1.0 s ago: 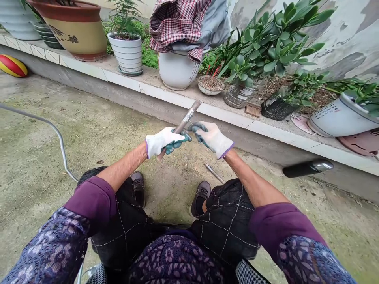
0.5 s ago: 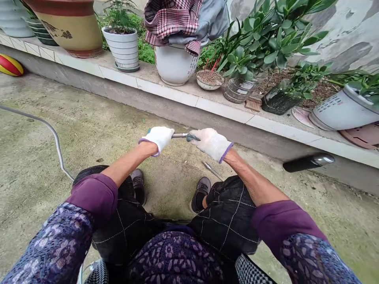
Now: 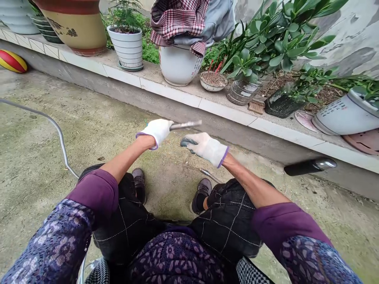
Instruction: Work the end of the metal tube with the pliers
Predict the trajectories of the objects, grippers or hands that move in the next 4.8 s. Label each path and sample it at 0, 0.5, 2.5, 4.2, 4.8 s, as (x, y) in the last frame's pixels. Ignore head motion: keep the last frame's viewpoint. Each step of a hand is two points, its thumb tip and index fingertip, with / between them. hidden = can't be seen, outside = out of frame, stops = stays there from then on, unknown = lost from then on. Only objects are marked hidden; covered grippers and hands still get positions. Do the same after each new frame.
thick silver-wrapped wooden stick: (172, 127) (180, 124) (177, 147) hidden (189, 136)
thin silver-wrapped wooden stick: (210, 176) (210, 175) (202, 179) (198, 176) (196, 173)
left hand: (173, 131)/(173, 132) (186, 131)/(184, 131) (174, 148)/(176, 149) unknown
right hand: (188, 142)/(184, 145) (187, 142)/(183, 144) (190, 141)/(190, 145) (210, 143)/(208, 145) (209, 130)/(206, 132)

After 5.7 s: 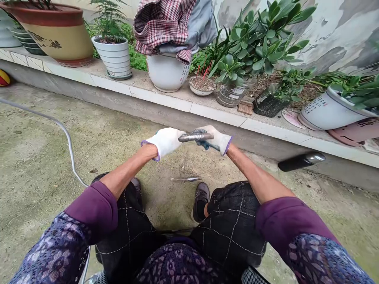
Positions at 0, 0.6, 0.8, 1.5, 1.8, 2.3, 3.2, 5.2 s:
thick silver-wrapped wooden stick: (179, 139) (179, 142) (173, 130) (175, 130) (175, 142) (180, 136) (169, 143) (167, 149)
thin silver-wrapped wooden stick: (186, 179) (177, 157) (177, 158) (180, 164) (183, 163) (180, 164) (173, 167) (172, 167)
left hand: (181, 139)/(181, 141) (176, 142)/(178, 143) (174, 133)/(174, 134) (176, 133)/(177, 133) (175, 141)/(176, 142) (178, 137)/(180, 138) (171, 144)/(172, 146) (166, 151)/(167, 154)
right hand: (194, 138)/(190, 141) (195, 134)/(190, 136) (184, 149)/(182, 153) (190, 147)/(187, 150) (193, 141)/(188, 143) unknown

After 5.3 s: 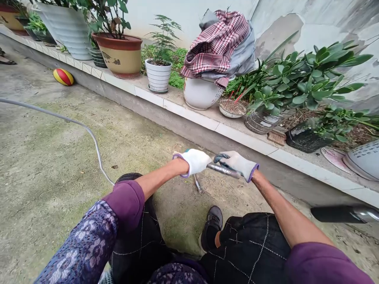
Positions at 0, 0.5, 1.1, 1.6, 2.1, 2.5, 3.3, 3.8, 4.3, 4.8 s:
thick silver-wrapped wooden stick: (207, 164) (202, 173) (202, 163) (202, 150) (209, 149) (201, 156) (207, 161) (201, 152) (207, 151) (207, 161)
thin silver-wrapped wooden stick: (197, 181) (197, 183) (203, 179) (210, 178) (210, 178) (217, 178) (217, 177) (219, 180) stops
left hand: (203, 164)/(203, 167) (200, 172)/(199, 173) (200, 165)/(200, 166) (203, 150)/(202, 152) (210, 152)/(208, 153) (202, 156)/(200, 157) (208, 161)/(206, 162) (204, 153)/(202, 155) (207, 152)/(205, 154) (208, 160)/(207, 161)
right hand: (218, 162)/(214, 164) (218, 164)/(214, 166) (221, 160)/(216, 161) (216, 170)/(215, 174) (222, 162)/(218, 164) (225, 157)/(220, 158) (229, 156)/(225, 157) (216, 166)/(214, 170) (219, 167)/(217, 170) (229, 157)/(224, 159)

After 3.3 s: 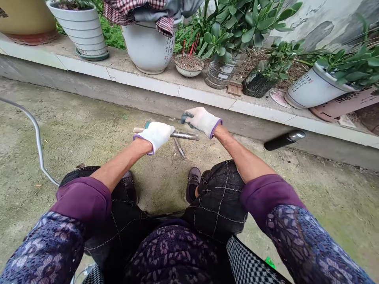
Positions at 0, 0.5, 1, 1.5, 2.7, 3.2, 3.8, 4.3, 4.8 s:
thick silver-wrapped wooden stick: (167, 133) (158, 126) (164, 122) (167, 132) (159, 134) (160, 123) (163, 121) (166, 135) (160, 132)
thin silver-wrapped wooden stick: (178, 146) (178, 149) (179, 146) (182, 145) hidden (186, 155) (187, 150) (191, 151) (193, 153)
left hand: (166, 132)/(167, 135) (160, 126)/(161, 128) (163, 123)/(163, 126) (166, 132)/(167, 133) (158, 134)/(159, 136) (158, 123)/(160, 125) (162, 122)/(164, 124) (164, 134)/(165, 135) (159, 132)/(161, 134)
right hand: (185, 121)/(182, 124) (172, 135)/(172, 140) (178, 135)/(178, 139) (186, 122)/(182, 126) unknown

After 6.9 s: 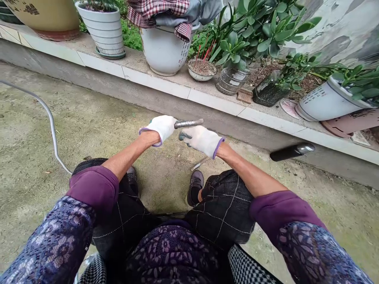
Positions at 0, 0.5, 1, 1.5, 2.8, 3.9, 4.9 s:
thick silver-wrapped wooden stick: (174, 125) (177, 124) (173, 133) (170, 122) (161, 123) (175, 122) (172, 129)
thin silver-wrapped wooden stick: (201, 163) (199, 163) (199, 166) (199, 167) (191, 170) (191, 169) (190, 166)
left hand: (173, 126)/(173, 128) (178, 127)/(177, 130) (172, 133)/(173, 134) (170, 123)/(171, 124) (163, 126)/(163, 127) (181, 132)/(182, 131) unknown
right hand: (184, 138)/(184, 141) (191, 132)/(187, 135) (191, 126)/(187, 128) (182, 137)/(179, 141) (184, 136)/(184, 139) (191, 125)/(189, 129) (187, 134)/(187, 138)

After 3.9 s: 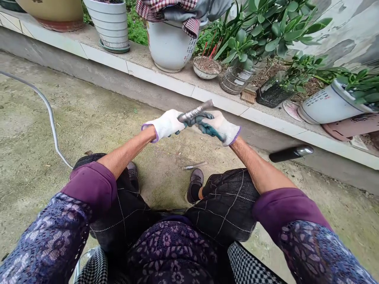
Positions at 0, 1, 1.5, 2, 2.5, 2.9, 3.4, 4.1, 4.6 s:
thick silver-wrapped wooden stick: (180, 119) (177, 126) (176, 129) (177, 127) (179, 124) (178, 131) (173, 124) (165, 131) (168, 112)
thin silver-wrapped wooden stick: (195, 166) (193, 163) (193, 166) (195, 167) (195, 164) (201, 165) (207, 164) (202, 161) (200, 162)
right hand: (196, 123)/(194, 127) (192, 131)/(191, 135) (193, 123)/(191, 126) (188, 137)/(187, 139) (193, 136)/(190, 139) (200, 123)/(197, 126) (193, 137)/(192, 140) (187, 129)/(187, 131) (184, 132)/(184, 135)

